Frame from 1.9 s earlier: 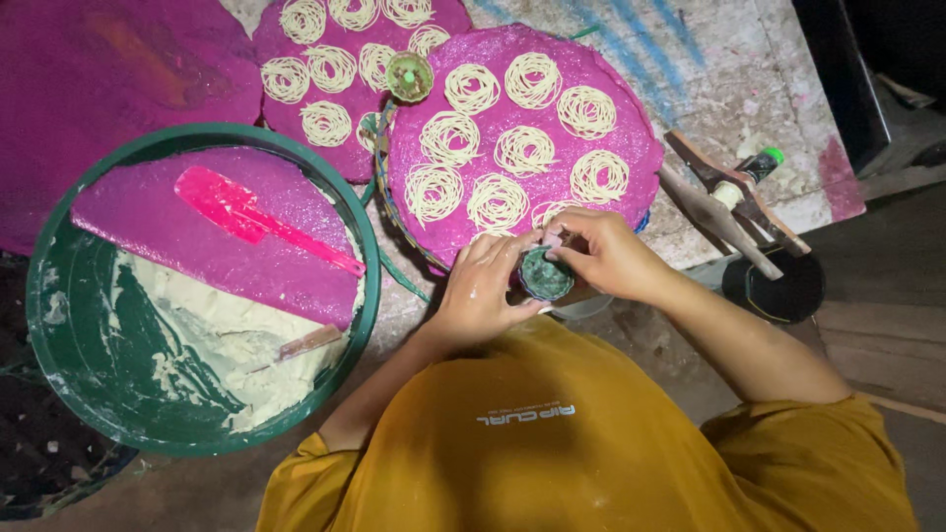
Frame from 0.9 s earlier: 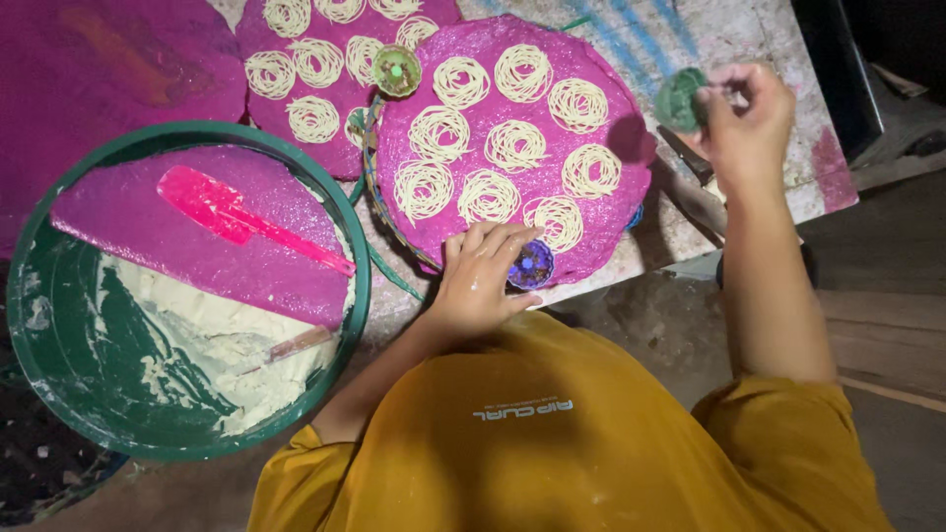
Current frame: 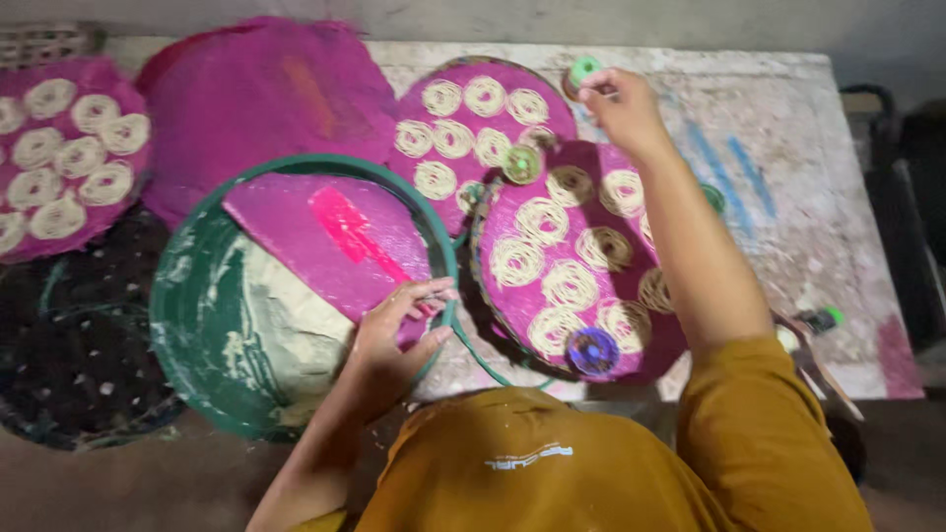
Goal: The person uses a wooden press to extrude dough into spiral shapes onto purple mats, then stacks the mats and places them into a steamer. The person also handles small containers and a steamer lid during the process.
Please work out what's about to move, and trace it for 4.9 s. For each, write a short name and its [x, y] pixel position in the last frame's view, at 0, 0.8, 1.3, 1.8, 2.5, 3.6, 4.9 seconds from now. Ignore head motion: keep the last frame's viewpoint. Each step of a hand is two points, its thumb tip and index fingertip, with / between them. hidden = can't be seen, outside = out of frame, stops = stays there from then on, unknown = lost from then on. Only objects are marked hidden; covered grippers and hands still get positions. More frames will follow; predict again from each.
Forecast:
woven tray with purple mat and ten dough spirals: [476, 136] [476, 126] [474, 75] [467, 50] [460, 49] [401, 162] [637, 248]
left hand: [444, 336]/[445, 288] [326, 336]/[318, 297] [328, 337]/[319, 304] [325, 214]/[327, 197] [362, 108]/[359, 111] [186, 139]/[240, 150] [494, 206]/[489, 208]
right hand: [583, 95]/[584, 88] [548, 101]/[556, 100] [562, 39]/[569, 28] [559, 8]/outside [545, 2]/outside [552, 107]/[550, 110] [783, 308]/[776, 286]

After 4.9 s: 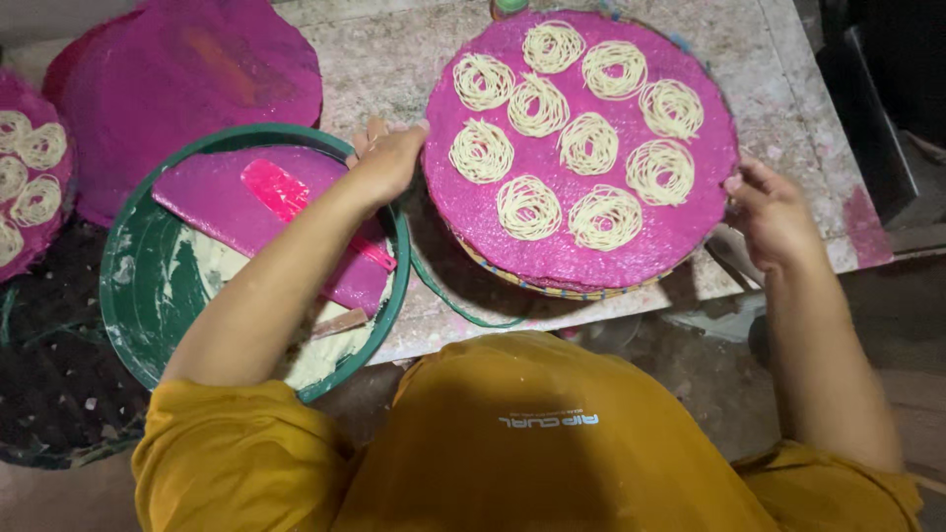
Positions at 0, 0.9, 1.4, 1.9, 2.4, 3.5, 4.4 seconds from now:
woven tray with purple mat and ten dough spirals: [581, 151] [547, 155] stops
light green plastic mold cup: [510, 4] [510, 4] outside outside [519, 74] hidden [484, 48]
pink plastic mold cup: hidden hidden hidden outside [504, 87] [489, 61] [463, 250]
purple plastic mold cup: hidden hidden hidden outside [475, 76] [485, 34] [469, 234]
yellow plastic mold cup: hidden outside outside outside [460, 85] hidden hidden
orange plastic mold cup: hidden hidden hidden outside [448, 93] hidden [381, 122]
left hand: [425, 130]/[426, 139] [412, 134]/[408, 143] [315, 165]/[319, 139] [317, 150]/[325, 124] [465, 97]/[462, 66] [390, 143]/[384, 118] [446, 144]/[439, 113]
right hand: [728, 178]/[720, 158] [709, 166]/[728, 128] [496, 7]/outside [471, 11]/outside [496, 117]/[472, 34] [491, 23]/[493, 10] [471, 219]/[462, 205]

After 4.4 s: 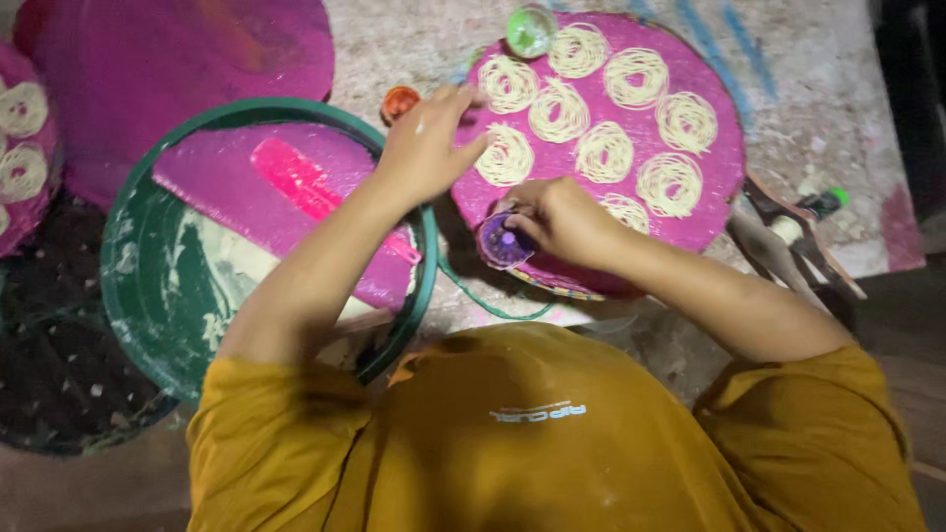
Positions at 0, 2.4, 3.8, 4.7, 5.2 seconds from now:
tray with frayed purple mat and twelve dough spirals: [21, 148] outside [593, 128] [586, 136] [586, 136]
pink plastic mold cup: [492, 248] [540, 225] hidden hidden hidden
steamer rack with green rope handles: [503, 310] [503, 310] [503, 310] [503, 310] [533, 309]
left hand: [487, 140]/[480, 104] outside [477, 220]/[444, 183] [494, 323]/[476, 293] [501, 285]/[487, 265]

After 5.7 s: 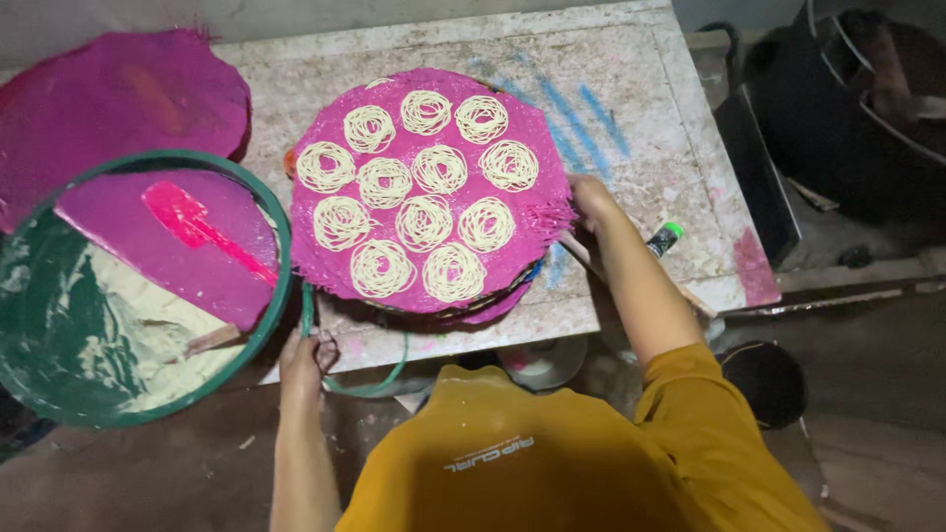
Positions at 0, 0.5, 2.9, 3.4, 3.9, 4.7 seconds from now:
tray with frayed purple mat and twelve dough spirals: [429, 192] [426, 195] [867, 58] [849, 85] [927, 53] [927, 53]
orange plastic mold cup: [290, 160] [290, 160] [290, 160] [290, 160] [290, 160] [334, 167]
steamer rack with green rope handles: [421, 322] [417, 320] [817, 190] [823, 204] hidden hidden
left hand: [314, 333]/[317, 329] [227, 381]/[237, 369] unknown
right hand: [555, 172]/[544, 176] [626, 144]/[623, 127] outside outside outside [341, 183]/[309, 145]

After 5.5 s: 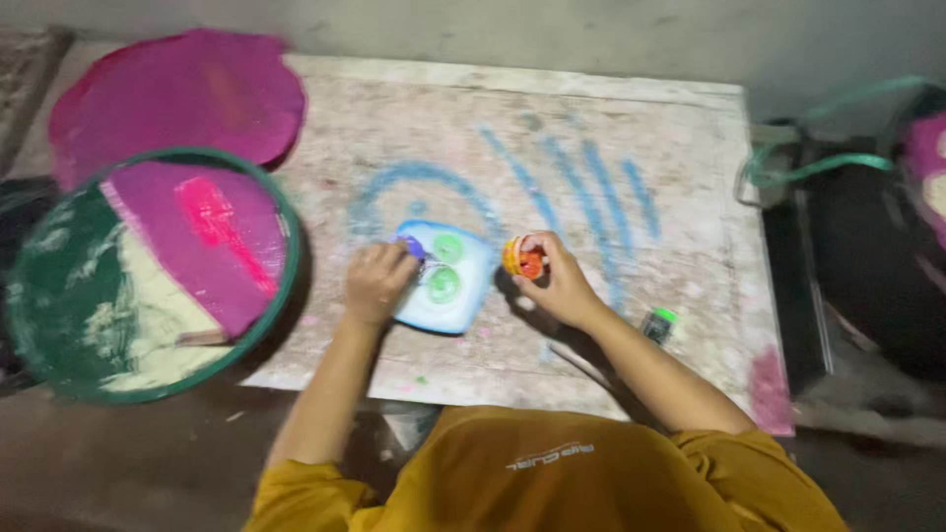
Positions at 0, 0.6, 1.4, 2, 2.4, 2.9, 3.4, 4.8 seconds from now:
yellow plastic mold cup: [513, 256] [860, 374] outside [936, 98] outside outside outside outside
orange plastic mold cup: [531, 262] [924, 386] outside outside outside outside outside hidden
flour-speckled purple mold cup: [411, 248] [643, 268] outside stops
left hand: [411, 263]/[412, 254] [768, 331]/[767, 325] [877, 293]/[872, 278] [794, 251]/[794, 240] [760, 249]/[765, 237] [738, 257]/[743, 244] [631, 300]/[623, 281] [530, 360]/[525, 338]
right hand: [516, 278]/[529, 246] [850, 407]/[865, 339] outside [917, 125]/outside outside outside [923, 119]/outside outside

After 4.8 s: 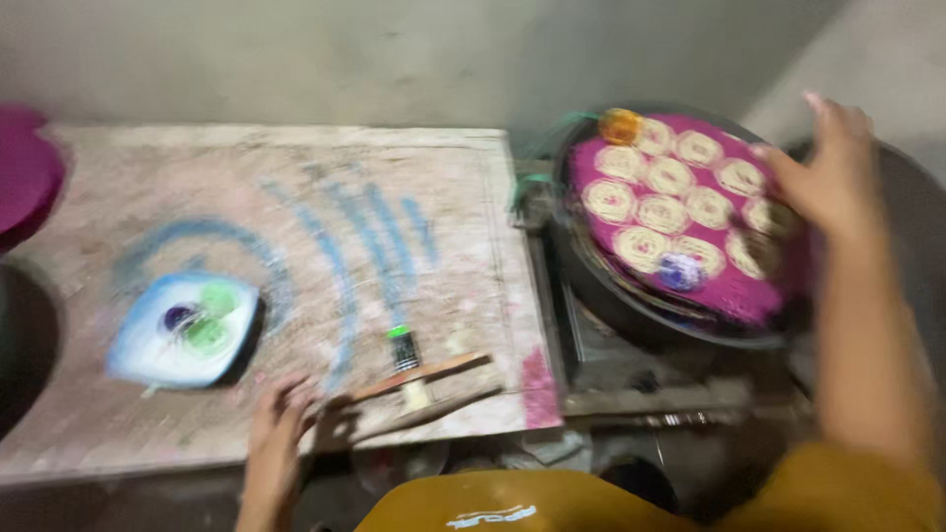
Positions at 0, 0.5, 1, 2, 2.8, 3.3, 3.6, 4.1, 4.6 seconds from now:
tray with dark magenta mat and ten dough spirals: hidden hidden outside outside outside outside outside [342, 454] [647, 203]
left hand: [299, 401]/[300, 380] outside outside outside outside outside [35, 461]/[103, 423] [326, 294]/[359, 271] [520, 139]/[516, 130]
right hand: [760, 158]/[808, 104] outside/[50, 501] outside outside outside outside outside outside/[642, 502] [772, 242]/[780, 216]

